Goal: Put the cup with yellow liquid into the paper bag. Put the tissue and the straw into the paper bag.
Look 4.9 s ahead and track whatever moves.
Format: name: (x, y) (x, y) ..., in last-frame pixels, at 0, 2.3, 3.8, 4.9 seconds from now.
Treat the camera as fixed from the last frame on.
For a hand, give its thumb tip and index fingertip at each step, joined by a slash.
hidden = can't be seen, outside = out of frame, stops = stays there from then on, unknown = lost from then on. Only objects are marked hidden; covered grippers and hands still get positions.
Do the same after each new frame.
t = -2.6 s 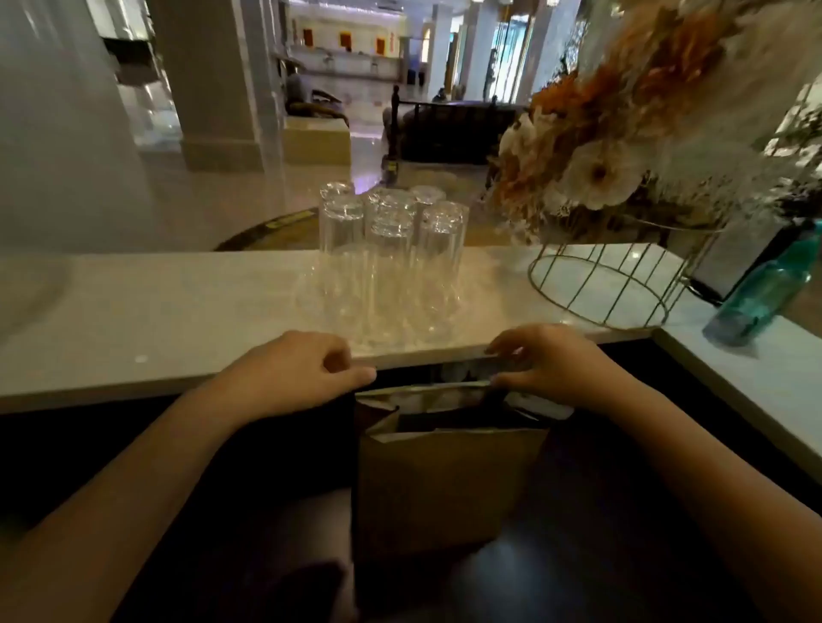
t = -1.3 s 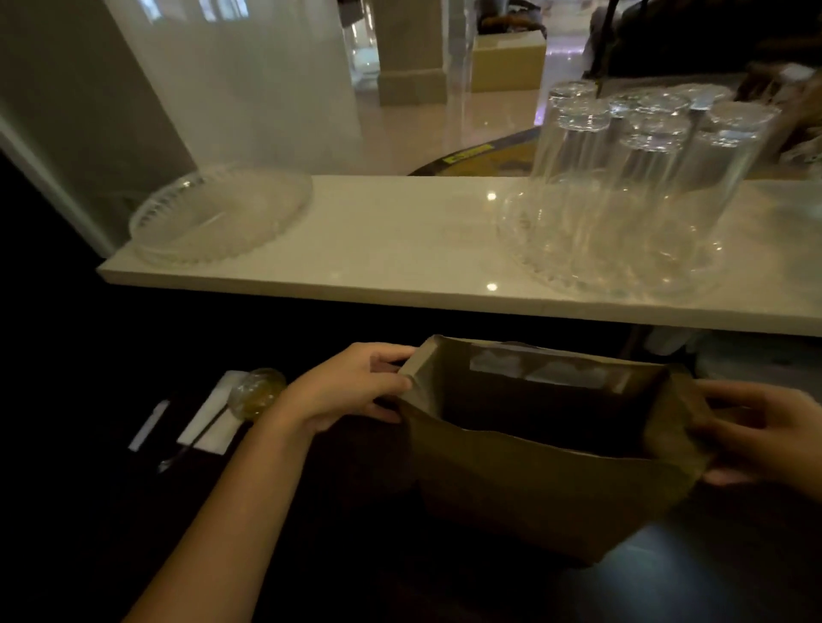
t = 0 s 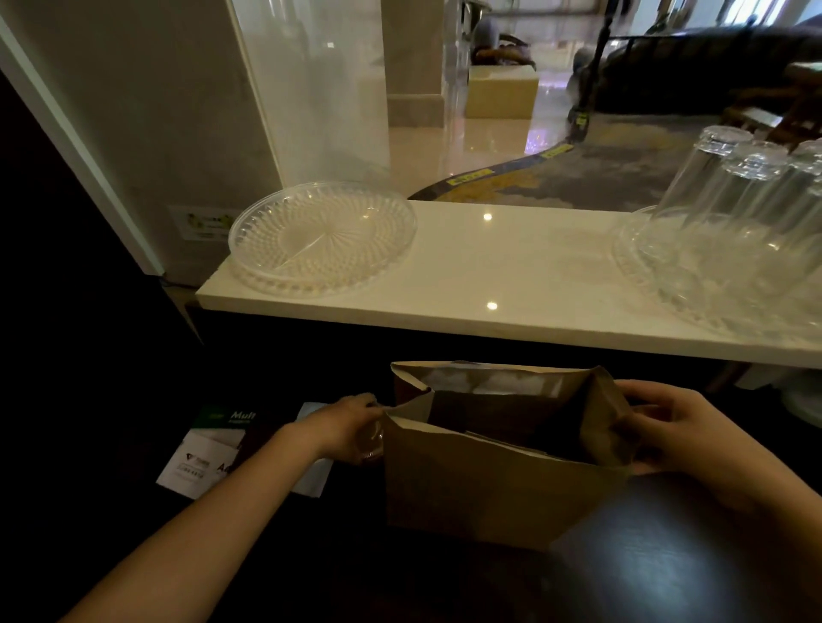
brown paper bag: (498, 460) (489, 437) (440, 445) (466, 450)
white tissue and black straw: (312, 468) (312, 468) (294, 436) (477, 419)
left hand: (365, 466)/(389, 416) (488, 448)/(519, 426) (292, 427)/(271, 442) (445, 418)/(453, 412)
right hand: (610, 421)/(585, 396) (587, 411)/(569, 377) (548, 415)/(520, 384) (560, 414)/(538, 379)

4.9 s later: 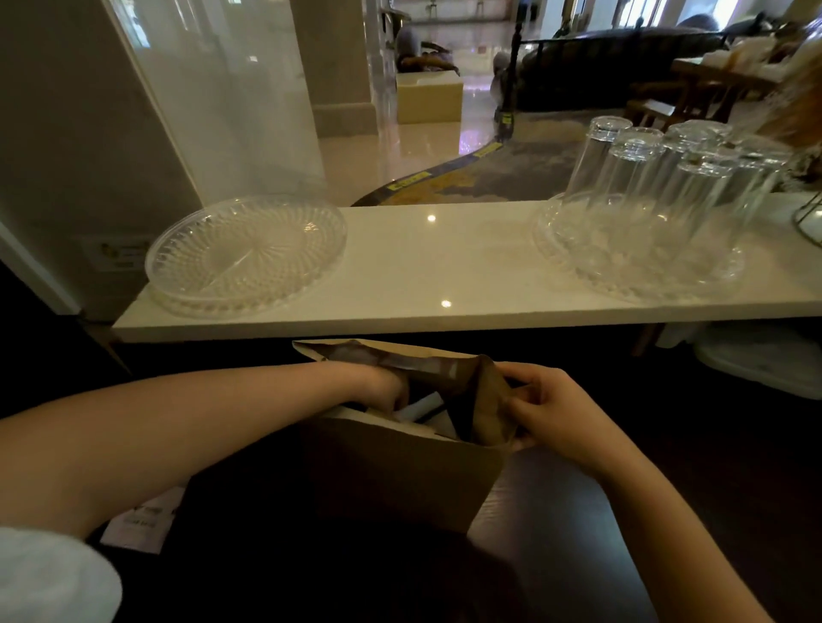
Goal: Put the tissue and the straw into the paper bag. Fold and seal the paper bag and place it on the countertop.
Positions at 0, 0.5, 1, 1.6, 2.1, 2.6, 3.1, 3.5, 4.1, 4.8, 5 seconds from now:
brown paper bag: (405, 443) (398, 441) (398, 445) (391, 457) (391, 461) (390, 466) (387, 472) (393, 467) (421, 467) (453, 479) (452, 477)
left hand: (395, 417)/(403, 410) (349, 315)/(361, 295) (321, 462)/(313, 424) (323, 441)/(321, 419) (339, 431)/(338, 405) (314, 392)/(322, 389) (322, 414)/(320, 412) (462, 395)/(465, 385) (368, 399)/(372, 392) (396, 410)/(377, 415) (373, 410)/(372, 396)
right hand: (493, 394)/(468, 364) (493, 379)/(469, 348) (478, 478)/(474, 454) (455, 450)/(457, 433) (459, 423)/(454, 417) (491, 393)/(460, 385) (467, 404)/(460, 388) (461, 402)/(456, 398) (486, 397)/(488, 396) (529, 405)/(529, 406) (526, 408)/(525, 410)

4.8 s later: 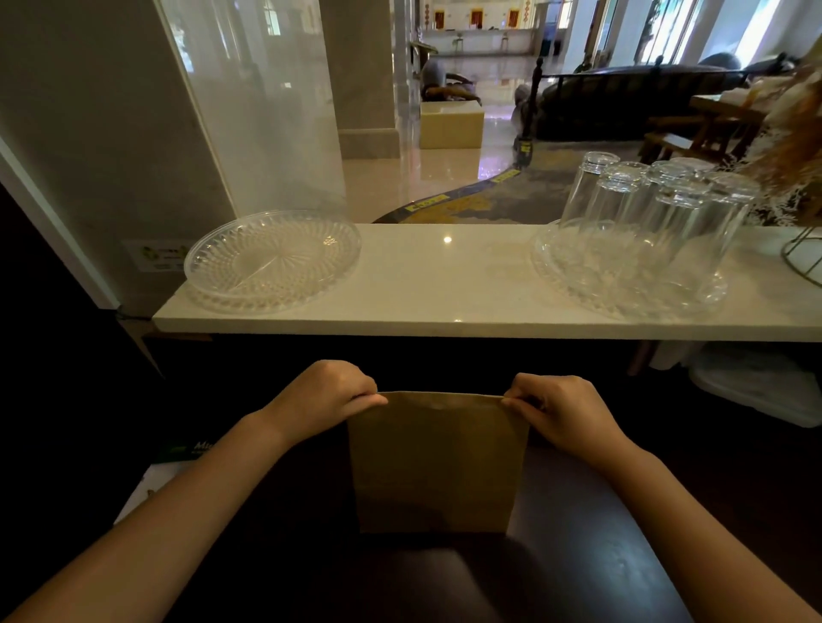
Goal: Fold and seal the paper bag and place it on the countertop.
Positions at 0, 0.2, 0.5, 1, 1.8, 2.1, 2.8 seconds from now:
brown paper bag: (438, 461) (438, 461) (440, 460) (438, 459) (453, 227) (457, 131) (454, 203)
left hand: (391, 395)/(376, 403) (371, 397)/(372, 387) (371, 459)/(348, 392) (379, 474)/(362, 409) (366, 238)/(339, 141) (375, 135)/(346, 38) (403, 205)/(380, 150)
right hand: (508, 400)/(510, 402) (508, 404)/(507, 405) (513, 446)/(519, 397) (511, 480)/(512, 431) (557, 235)/(567, 171) (555, 136)/(563, 62) (516, 208)/(518, 171)

